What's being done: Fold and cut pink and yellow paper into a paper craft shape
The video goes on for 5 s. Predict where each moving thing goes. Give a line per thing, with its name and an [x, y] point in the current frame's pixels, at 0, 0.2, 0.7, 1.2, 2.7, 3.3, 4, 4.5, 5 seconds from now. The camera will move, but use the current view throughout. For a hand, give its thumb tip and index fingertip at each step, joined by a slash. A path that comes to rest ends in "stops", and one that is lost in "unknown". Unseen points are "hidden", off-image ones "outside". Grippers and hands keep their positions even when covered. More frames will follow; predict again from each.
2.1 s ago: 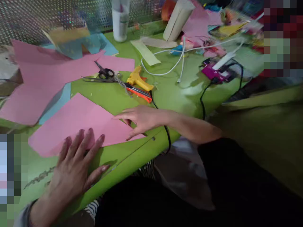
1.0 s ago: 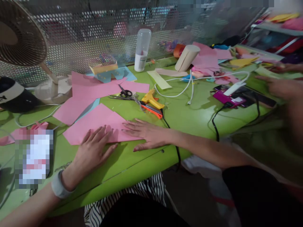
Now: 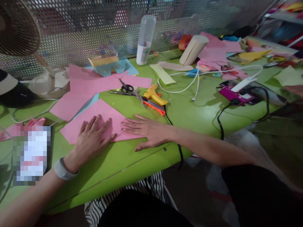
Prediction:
folded pink paper sheet: [100, 120] [100, 120] [100, 119] [102, 121] [104, 120] [102, 121] [102, 124] [102, 128] [100, 131]
left hand: [115, 135]/[110, 119] [114, 135]/[110, 119] [115, 135]/[109, 118] [116, 134]/[109, 118] [116, 134]/[109, 117] [116, 135]/[108, 118] [108, 138]/[104, 120] [82, 142]/[78, 127] [67, 146]/[65, 130]

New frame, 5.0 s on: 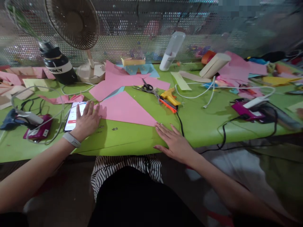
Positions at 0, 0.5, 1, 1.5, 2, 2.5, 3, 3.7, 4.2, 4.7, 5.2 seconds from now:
folded pink paper sheet: [125, 109] [123, 108] [120, 106] [123, 106] [123, 106] [128, 112] [123, 100] [132, 94] [132, 117] [129, 109] [131, 108]
left hand: [99, 114]/[98, 104] [126, 136]/[125, 117] [127, 137]/[125, 117] [127, 136]/[126, 114] [126, 136]/[126, 114] [123, 137]/[127, 116] [110, 106]/[92, 86] [102, 93]/[109, 89] [110, 134]/[119, 122] [103, 116]/[111, 118] [112, 116]/[107, 101]
right hand: [155, 147]/[154, 126] [163, 144]/[162, 127] [121, 121]/[129, 124] [127, 122]/[134, 125] [159, 129]/[172, 130] [132, 107]/[131, 98] [134, 94]/[138, 93] [153, 84]/[147, 86] [149, 125]/[141, 120] [143, 111]/[152, 117] [141, 111]/[150, 113]

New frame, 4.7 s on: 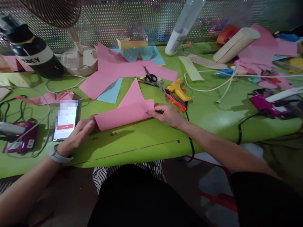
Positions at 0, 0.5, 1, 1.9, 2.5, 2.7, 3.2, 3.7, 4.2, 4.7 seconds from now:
left hand: [97, 123]/[107, 121] [108, 119]/[101, 101] [137, 141]/[140, 116] [138, 143]/[137, 117] [116, 140]/[113, 113] [115, 142]/[113, 115] [115, 144]/[117, 120] [113, 146]/[117, 121] [111, 150]/[114, 122] [110, 150]/[114, 123]
right hand: [146, 113]/[156, 118] [143, 110]/[153, 112] [144, 109]/[150, 109] [142, 121]/[136, 107] [140, 139]/[131, 116] unknown

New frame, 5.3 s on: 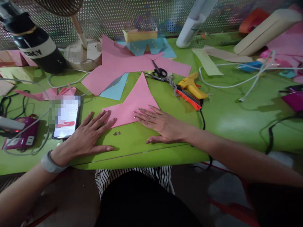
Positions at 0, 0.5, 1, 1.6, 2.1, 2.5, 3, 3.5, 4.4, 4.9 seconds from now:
folded pink paper sheet: [134, 107] [135, 105] [135, 103] [136, 105] [134, 106] [134, 105] [136, 104] [137, 101] [127, 105] [126, 101]
right hand: [146, 145]/[134, 118] [146, 143]/[133, 118] [145, 143]/[133, 118] [167, 134]/[155, 111] [118, 128]/[129, 125] [150, 121]/[165, 116] [150, 120]/[163, 115] [149, 120]/[163, 115] [137, 118]/[152, 119] [186, 73]/[187, 73]

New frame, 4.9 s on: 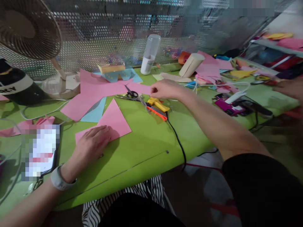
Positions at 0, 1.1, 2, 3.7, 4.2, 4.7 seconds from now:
folded pink paper sheet: [107, 125] [109, 126] [110, 126] [113, 128] [113, 128] [108, 127]
orange utility knife: [156, 112] [184, 102] [153, 109] [218, 89] [153, 112] [142, 115]
tangle of grey string: [142, 100] [171, 99] [139, 115] [139, 76] [144, 90] [144, 90]
left hand: [110, 138]/[112, 130] [113, 140]/[112, 126] [112, 138]/[101, 125] [145, 64]/[144, 68] [120, 116]/[117, 105] [118, 140]/[112, 120]
right hand: [152, 96]/[153, 96] [195, 102]/[198, 101] [154, 110]/[168, 110] [206, 97]/[211, 106] [151, 114]/[150, 114] [143, 114]/[143, 114]

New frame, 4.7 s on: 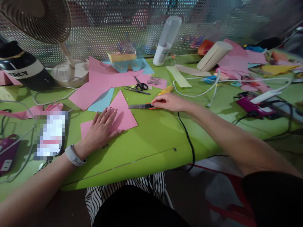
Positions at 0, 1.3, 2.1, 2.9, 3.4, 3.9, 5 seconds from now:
folded pink paper sheet: [114, 117] [115, 119] [115, 117] [115, 117] [116, 116] [120, 117] [119, 118]
orange utility knife: [151, 106] [149, 120] [148, 122] [145, 126] [147, 125] [149, 124] [138, 129]
left hand: [123, 131]/[117, 111] [122, 130]/[124, 116] [123, 130]/[124, 116] [123, 130]/[124, 116] [125, 129]/[125, 116] [114, 127]/[119, 117] [112, 130]/[118, 119]
right hand: [151, 106]/[151, 107] [151, 124]/[145, 118] [153, 124]/[146, 119] [150, 129]/[142, 123] [149, 129]/[143, 122] [152, 128]/[146, 121] [142, 134]/[139, 129]

